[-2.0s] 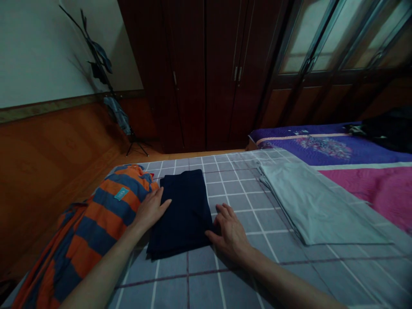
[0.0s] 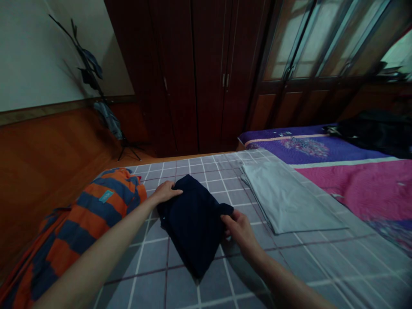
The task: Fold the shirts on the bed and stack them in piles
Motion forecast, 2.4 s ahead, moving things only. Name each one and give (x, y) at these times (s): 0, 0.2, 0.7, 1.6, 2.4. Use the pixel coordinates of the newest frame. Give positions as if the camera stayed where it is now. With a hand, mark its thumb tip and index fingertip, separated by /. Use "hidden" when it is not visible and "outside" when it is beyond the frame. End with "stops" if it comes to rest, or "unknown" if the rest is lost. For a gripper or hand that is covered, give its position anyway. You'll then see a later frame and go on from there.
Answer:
navy blue folded shirt: (192, 221) (192, 221) (247, 196) (290, 201) (288, 199)
left hand: (183, 191)/(176, 191) (184, 190)/(181, 188) (235, 163)/(228, 159) (280, 206)/(282, 204) (294, 241)/(296, 231)
right hand: (220, 215)/(222, 218) (217, 219)/(220, 214) (291, 207)/(285, 199) (345, 219)/(344, 219) (326, 204)/(327, 198)

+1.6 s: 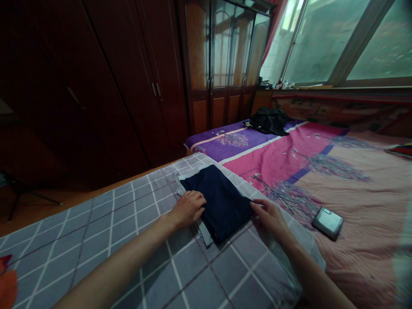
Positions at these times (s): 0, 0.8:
left hand: (206, 212)/(209, 209) (219, 245)/(220, 233)
right hand: (251, 201)/(253, 200) (241, 192)/(242, 185)

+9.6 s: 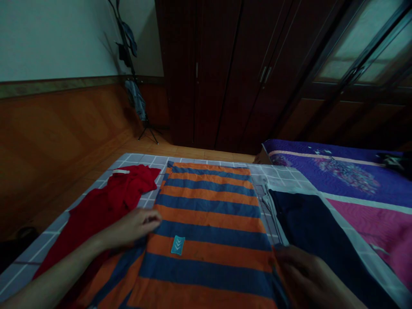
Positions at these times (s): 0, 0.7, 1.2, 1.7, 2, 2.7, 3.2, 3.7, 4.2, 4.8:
orange and blue striped T-shirt: (207, 236) (202, 211) (204, 206) (205, 203) (204, 202) (207, 202) (209, 206) (207, 213) (206, 219) (200, 242)
right hand: (281, 263)/(274, 266) (247, 174)/(248, 175) (248, 172)/(248, 176) (247, 168)/(247, 171) (248, 167)/(249, 170) (246, 168)/(248, 171) (245, 168)/(247, 171) (245, 168)/(248, 171) (245, 168)/(248, 171) (221, 189)/(224, 176)

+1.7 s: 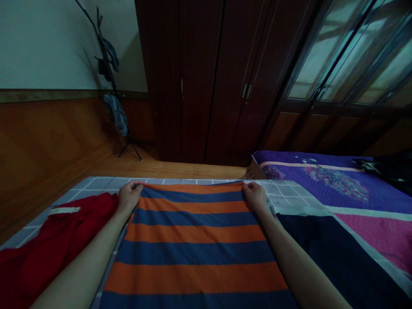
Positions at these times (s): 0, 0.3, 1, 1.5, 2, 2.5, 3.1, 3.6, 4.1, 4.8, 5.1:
orange and blue striped T-shirt: (196, 256) (195, 254) (199, 253) (203, 255) (200, 270) (199, 281) outside outside outside outside outside
left hand: (143, 186)/(145, 184) (143, 186)/(147, 184) (147, 189)/(149, 184) (172, 205)/(171, 190) (153, 230)/(158, 209) outside outside outside unknown
right hand: (244, 185)/(244, 189) (245, 184)/(246, 188) (242, 185)/(245, 189) (242, 186)/(245, 189) (242, 185)/(245, 188) (242, 186)/(244, 188) (217, 219)/(219, 201) (247, 232)/(249, 214) outside outside outside

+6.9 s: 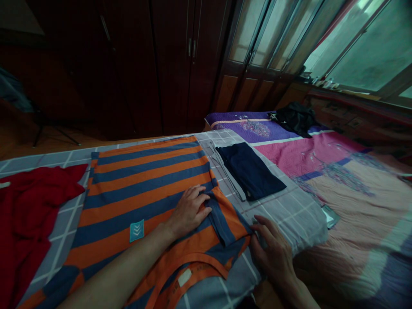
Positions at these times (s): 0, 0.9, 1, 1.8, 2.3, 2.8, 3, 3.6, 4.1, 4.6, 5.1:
orange and blue striped T-shirt: (154, 206) (154, 207) (154, 206) (155, 210) (155, 210) (155, 210) (155, 210) (167, 208) (173, 207) stops
left hand: (209, 209)/(210, 201) (209, 200)/(211, 202) (207, 200)/(210, 202) (214, 218)/(217, 202) (212, 221)/(211, 194) (124, 209)/(133, 193) (32, 266)/(53, 252) (28, 273)/(29, 287) (37, 299)/(30, 308) outside/(34, 304) outside
right hand: (255, 233)/(250, 229) (252, 232)/(247, 229) (254, 232)/(248, 229) (212, 227)/(212, 196) (209, 229)/(210, 195) (179, 265)/(159, 227) outside outside outside outside outside

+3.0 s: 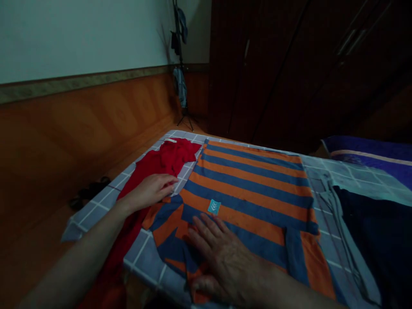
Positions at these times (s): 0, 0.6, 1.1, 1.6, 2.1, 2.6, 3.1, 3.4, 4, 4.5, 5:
orange and blue striped T-shirt: (246, 210) (252, 211) (258, 215) (259, 218) (259, 216) (257, 215) (265, 216) (260, 214) (257, 214) stops
left hand: (176, 186)/(181, 185) (172, 187)/(169, 194) (171, 202)/(166, 203) (169, 212)/(168, 203) (168, 206)/(164, 202) (164, 216)/(158, 214) (176, 206)/(173, 204) (188, 242)/(204, 225) (162, 245)/(176, 237) (168, 250)/(174, 244) (163, 241)/(166, 231)
right hand: (194, 289)/(188, 231) (175, 286)/(171, 237) (176, 286)/(171, 237) (176, 285)/(171, 237) (176, 283)/(172, 236) (176, 280)/(173, 234) (187, 245)/(178, 225) (204, 205)/(201, 195) (190, 198)/(194, 200) (192, 194)/(196, 199) (191, 198)/(190, 194)

